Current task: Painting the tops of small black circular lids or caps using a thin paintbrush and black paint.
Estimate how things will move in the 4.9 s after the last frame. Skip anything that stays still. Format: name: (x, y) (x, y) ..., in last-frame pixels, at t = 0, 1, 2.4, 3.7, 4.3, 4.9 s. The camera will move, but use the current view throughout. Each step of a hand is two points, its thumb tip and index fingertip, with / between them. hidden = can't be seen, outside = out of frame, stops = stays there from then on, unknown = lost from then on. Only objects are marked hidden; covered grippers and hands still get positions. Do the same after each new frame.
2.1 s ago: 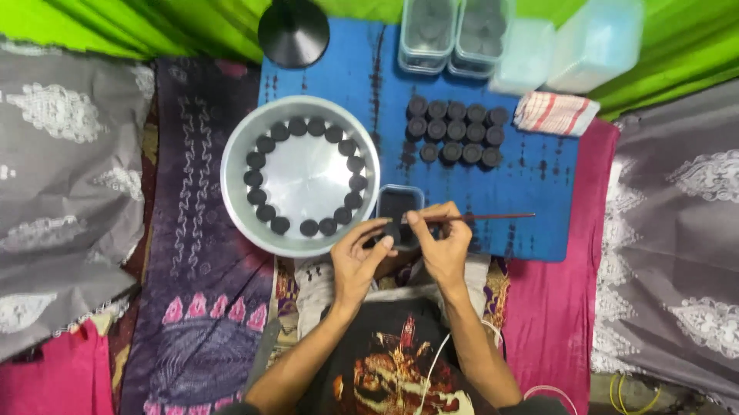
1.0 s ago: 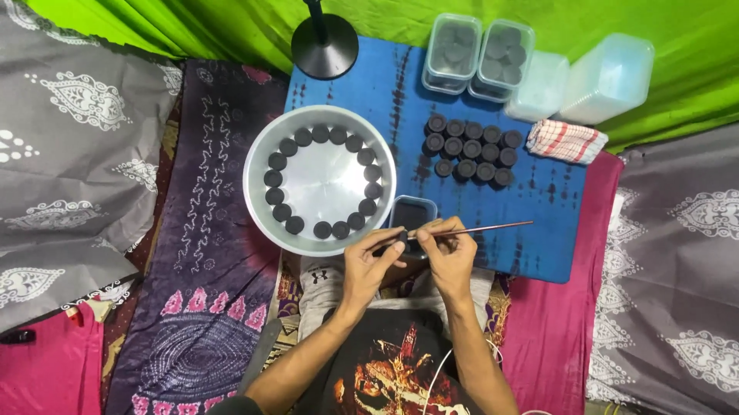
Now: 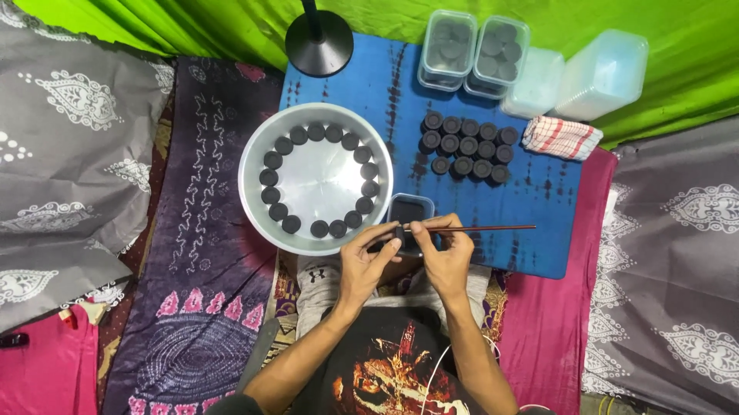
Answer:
thin red-brown paintbrush: (470, 228) (467, 230) (475, 234) (472, 236) (472, 243) (479, 236)

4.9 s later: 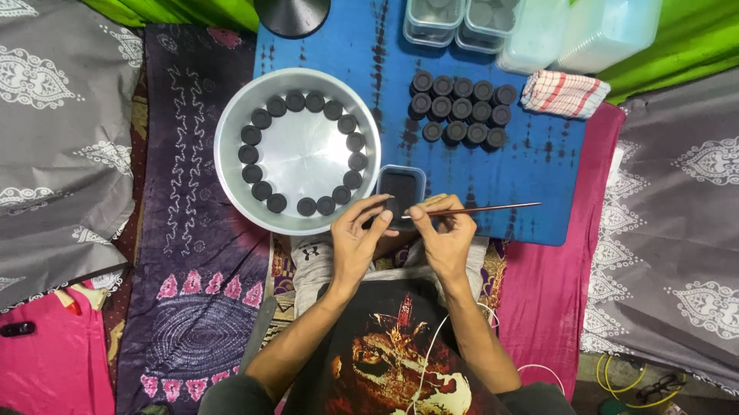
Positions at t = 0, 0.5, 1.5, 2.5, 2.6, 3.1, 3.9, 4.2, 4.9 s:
thin red-brown paintbrush: (471, 210) (469, 209) (466, 200) (461, 196) (464, 196) (462, 203) (476, 199) (471, 201) (466, 191)
right hand: (409, 207)/(423, 215) (409, 202)/(422, 212) (405, 194)/(417, 203) (404, 193)/(416, 202) (406, 193)/(418, 202) (400, 200)/(415, 210) (417, 196)/(429, 207) (409, 202)/(424, 212) (407, 189)/(420, 200)

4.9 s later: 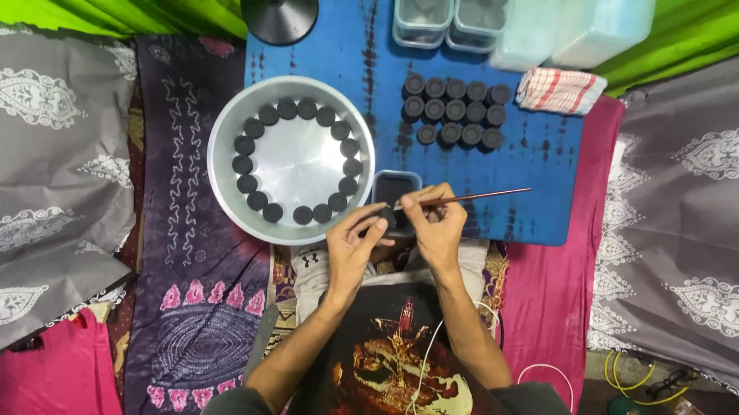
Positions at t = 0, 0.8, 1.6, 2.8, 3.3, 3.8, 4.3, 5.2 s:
thin red-brown paintbrush: (462, 198) (464, 208) (449, 190) (473, 214) (462, 217) (462, 217) (460, 213) (459, 207)
small black round cap: (388, 216) (387, 213) (390, 217) (386, 225) (384, 228) stops
left hand: (383, 220)/(381, 203) (382, 219)/(377, 200) (388, 222)/(384, 206) (381, 225)/(383, 221) stops
right hand: (402, 197)/(415, 207) (398, 211)/(413, 219) (404, 217)/(400, 207) (399, 221)/(409, 220) (391, 220)/(404, 222) (391, 222)/(402, 224) (393, 220)/(403, 221) (399, 211)/(410, 214)

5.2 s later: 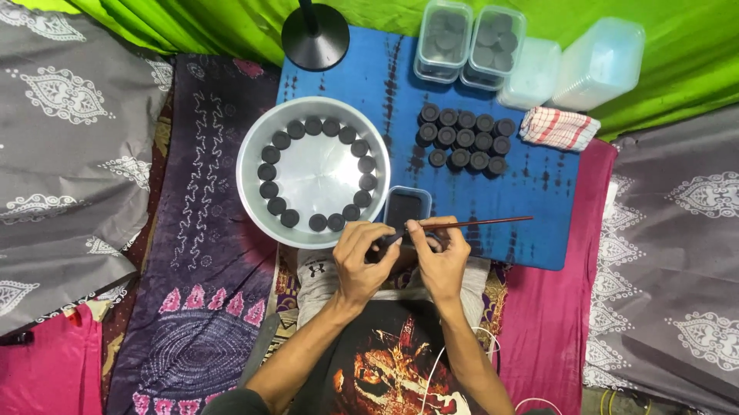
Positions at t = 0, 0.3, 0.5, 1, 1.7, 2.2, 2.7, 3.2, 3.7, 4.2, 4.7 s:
thin red-brown paintbrush: (468, 224) (470, 226) (468, 227) (467, 229) (471, 236) (474, 232) (475, 237) (472, 232) (471, 230) (474, 230) (478, 223)

